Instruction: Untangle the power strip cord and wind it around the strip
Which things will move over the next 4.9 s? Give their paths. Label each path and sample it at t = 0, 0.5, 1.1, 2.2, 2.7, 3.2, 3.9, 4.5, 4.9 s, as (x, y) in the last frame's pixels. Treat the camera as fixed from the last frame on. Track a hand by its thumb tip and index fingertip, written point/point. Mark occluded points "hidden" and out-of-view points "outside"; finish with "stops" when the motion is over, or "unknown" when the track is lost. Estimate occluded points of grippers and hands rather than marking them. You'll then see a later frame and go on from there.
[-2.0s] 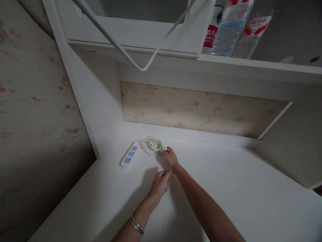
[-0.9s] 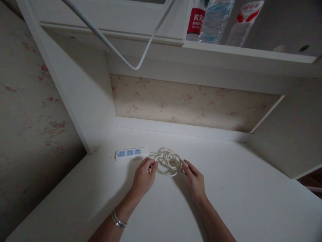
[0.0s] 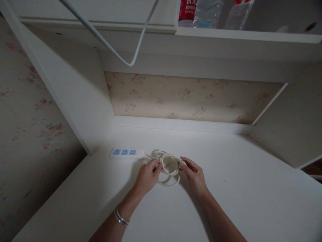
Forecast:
left hand: (161, 164)/(162, 165) (159, 164)/(159, 157) (163, 169)/(161, 159) (164, 169)/(165, 163) (163, 165)/(162, 168) (162, 167)/(162, 168) (170, 174)/(168, 176) (172, 180)/(171, 180) (162, 165)/(164, 162)
right hand: (181, 164)/(181, 159) (180, 166)/(181, 167) (180, 167)/(176, 161) (175, 167)/(173, 162) (173, 169)/(171, 168) (174, 167)/(172, 172) (175, 168)/(171, 167) (178, 167)/(175, 164) (184, 162)/(182, 157)

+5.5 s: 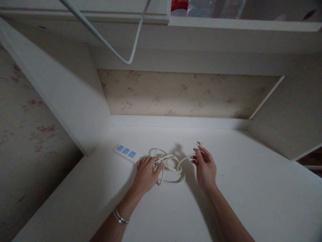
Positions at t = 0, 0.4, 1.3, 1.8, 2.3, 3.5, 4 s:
white power strip with cord: (127, 153) (124, 152) (120, 150) stops
left hand: (161, 164)/(160, 161) (151, 159)/(154, 160) (161, 165)/(164, 163) (167, 171)/(170, 173) (172, 186)/(178, 185) (175, 181)/(177, 175) (165, 170)/(168, 162)
right hand: (198, 152)/(199, 148) (215, 152)/(216, 152) (197, 152)/(195, 149) (188, 155)/(186, 152) unknown

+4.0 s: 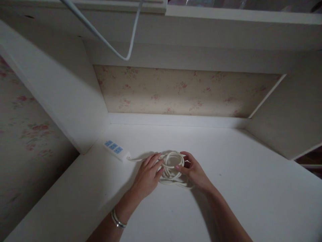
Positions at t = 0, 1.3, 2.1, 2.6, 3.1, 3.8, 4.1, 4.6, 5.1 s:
left hand: (162, 169)/(165, 161) (164, 167)/(166, 164) (151, 165)/(156, 156) (160, 167)/(159, 161) (167, 170)/(166, 162) (171, 176)/(169, 159) (166, 170)/(170, 162) (171, 174)/(166, 180) (166, 168)/(166, 173)
right hand: (177, 166)/(180, 155) (170, 167)/(169, 161) (173, 165)/(170, 157) (173, 164)/(170, 156) (175, 162)/(171, 159) (178, 158)/(177, 156) (178, 157)/(178, 157) (181, 156)/(183, 154) (181, 156)/(185, 154)

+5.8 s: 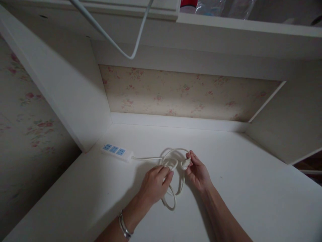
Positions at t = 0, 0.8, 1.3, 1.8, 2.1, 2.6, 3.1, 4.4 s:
left hand: (169, 170)/(168, 174) (155, 168)/(157, 167) (161, 174)/(160, 182) (162, 175)/(160, 180) (154, 163)/(155, 167) (152, 157)/(150, 160) (164, 167)/(163, 164) (166, 165)/(168, 178)
right hand: (189, 155)/(191, 153) (192, 156)/(192, 151) (188, 158)/(186, 155) (189, 157)/(191, 155) (206, 153)/(209, 153) (207, 160)/(206, 155) (202, 157)/(204, 157) (183, 163)/(179, 162)

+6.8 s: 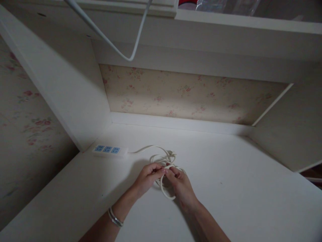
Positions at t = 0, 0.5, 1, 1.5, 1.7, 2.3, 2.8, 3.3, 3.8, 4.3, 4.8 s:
left hand: (166, 169)/(166, 173) (163, 164)/(165, 170) (163, 165)/(164, 168) (156, 158)/(158, 159) (157, 159)/(158, 160) (159, 159)/(160, 160) (159, 158)/(159, 163) (158, 160)/(158, 163) (155, 157)/(156, 164) (158, 163)/(158, 162) (160, 164)/(157, 158)
right hand: (166, 170)/(163, 173) (168, 169)/(164, 174) (166, 172)/(168, 179) (177, 188)/(176, 190) (175, 191)/(174, 192) (170, 200)/(172, 202) (170, 207)/(176, 210) (169, 201)/(170, 206) (212, 157)/(210, 161) (213, 157)/(212, 158) (211, 163)/(213, 155)

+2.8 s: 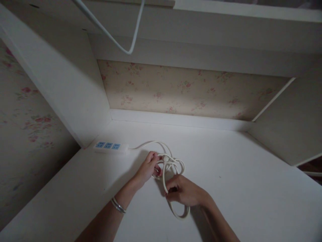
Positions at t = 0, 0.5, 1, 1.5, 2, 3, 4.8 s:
left hand: (159, 154)/(160, 159) (158, 155)/(158, 158) (155, 153)/(156, 159) (159, 158)/(158, 157) (160, 159)/(157, 153) (161, 161)/(160, 152) (161, 163)/(158, 154)
right hand: (170, 199)/(176, 202) (169, 194)/(170, 198) (211, 152)/(210, 155) (212, 152)/(212, 153) (210, 158)/(213, 150) (176, 165)/(178, 167) (179, 165)/(174, 159)

